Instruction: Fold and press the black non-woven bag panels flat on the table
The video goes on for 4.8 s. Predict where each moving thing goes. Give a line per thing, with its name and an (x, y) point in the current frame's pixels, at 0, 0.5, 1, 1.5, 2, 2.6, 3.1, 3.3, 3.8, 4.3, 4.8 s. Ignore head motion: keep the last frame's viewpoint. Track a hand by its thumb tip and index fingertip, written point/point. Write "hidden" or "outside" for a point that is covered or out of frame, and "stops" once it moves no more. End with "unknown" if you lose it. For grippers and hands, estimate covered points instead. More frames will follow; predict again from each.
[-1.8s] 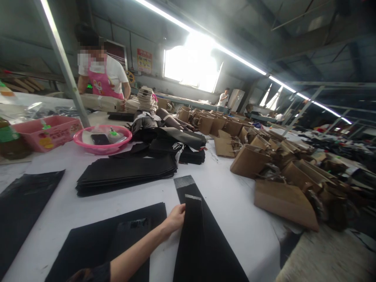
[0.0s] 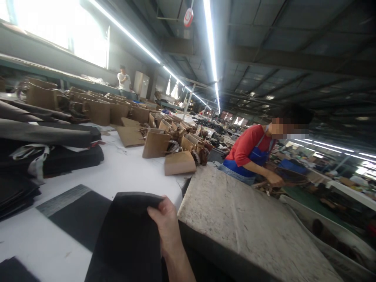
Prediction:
long black panel with narrow glued edge: (128, 239) outside outside outside outside outside outside outside outside outside outside
right hand: (147, 211)/(152, 201) outside/(18, 280) outside outside outside outside outside outside outside outside outside

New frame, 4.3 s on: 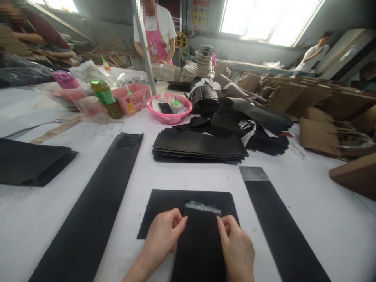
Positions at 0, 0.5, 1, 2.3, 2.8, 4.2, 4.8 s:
long black panel with narrow glued edge: (200, 245) (199, 247) (200, 247) (200, 251) (200, 252) stops
left hand: (187, 216)/(180, 230) (187, 216)/(178, 231) (186, 216)/(178, 230) (186, 215)/(179, 228) (186, 216)/(180, 228) (184, 216)/(180, 228) (183, 219)/(186, 218)

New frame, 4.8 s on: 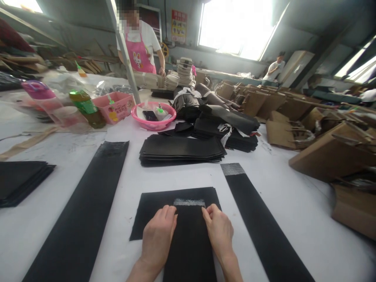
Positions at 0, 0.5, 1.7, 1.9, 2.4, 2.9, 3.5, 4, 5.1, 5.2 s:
long black panel with narrow glued edge: (190, 243) (190, 244) (189, 249) stops
left hand: (173, 215)/(175, 214) (182, 220)/(191, 209) (183, 216)/(191, 211) (183, 211)/(187, 210) (181, 211)/(188, 204) (182, 208)/(188, 203) (181, 209)/(189, 202) (180, 208)/(187, 202) (186, 209)/(194, 202) (187, 209)/(195, 202)
right hand: (206, 208)/(207, 217) (206, 209)/(208, 216) (195, 203)/(193, 198) (195, 203)/(194, 200) (195, 206)/(194, 205) (193, 206)/(194, 208) (193, 205)/(196, 208) (194, 206)/(195, 208) (200, 208)/(198, 208) (200, 207)/(198, 208)

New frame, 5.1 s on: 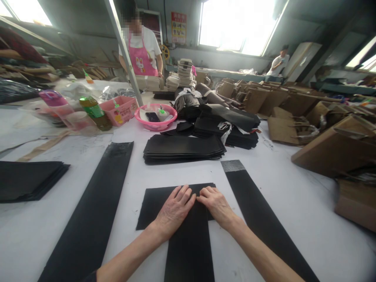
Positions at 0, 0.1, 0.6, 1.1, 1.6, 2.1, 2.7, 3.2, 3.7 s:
left hand: (187, 203)/(194, 196) (188, 203)/(195, 197) (189, 204)/(197, 197) (190, 205)/(198, 198) (191, 206)/(199, 198) (187, 202)/(192, 198) (177, 202)/(183, 198) (178, 203)/(185, 197) (179, 203)/(186, 196)
right hand: (200, 202)/(198, 202) (200, 201)/(198, 202) (203, 201)/(202, 202) (204, 200)/(204, 202) (208, 202)/(201, 200) (198, 201)/(193, 199) (197, 203)/(191, 199) stops

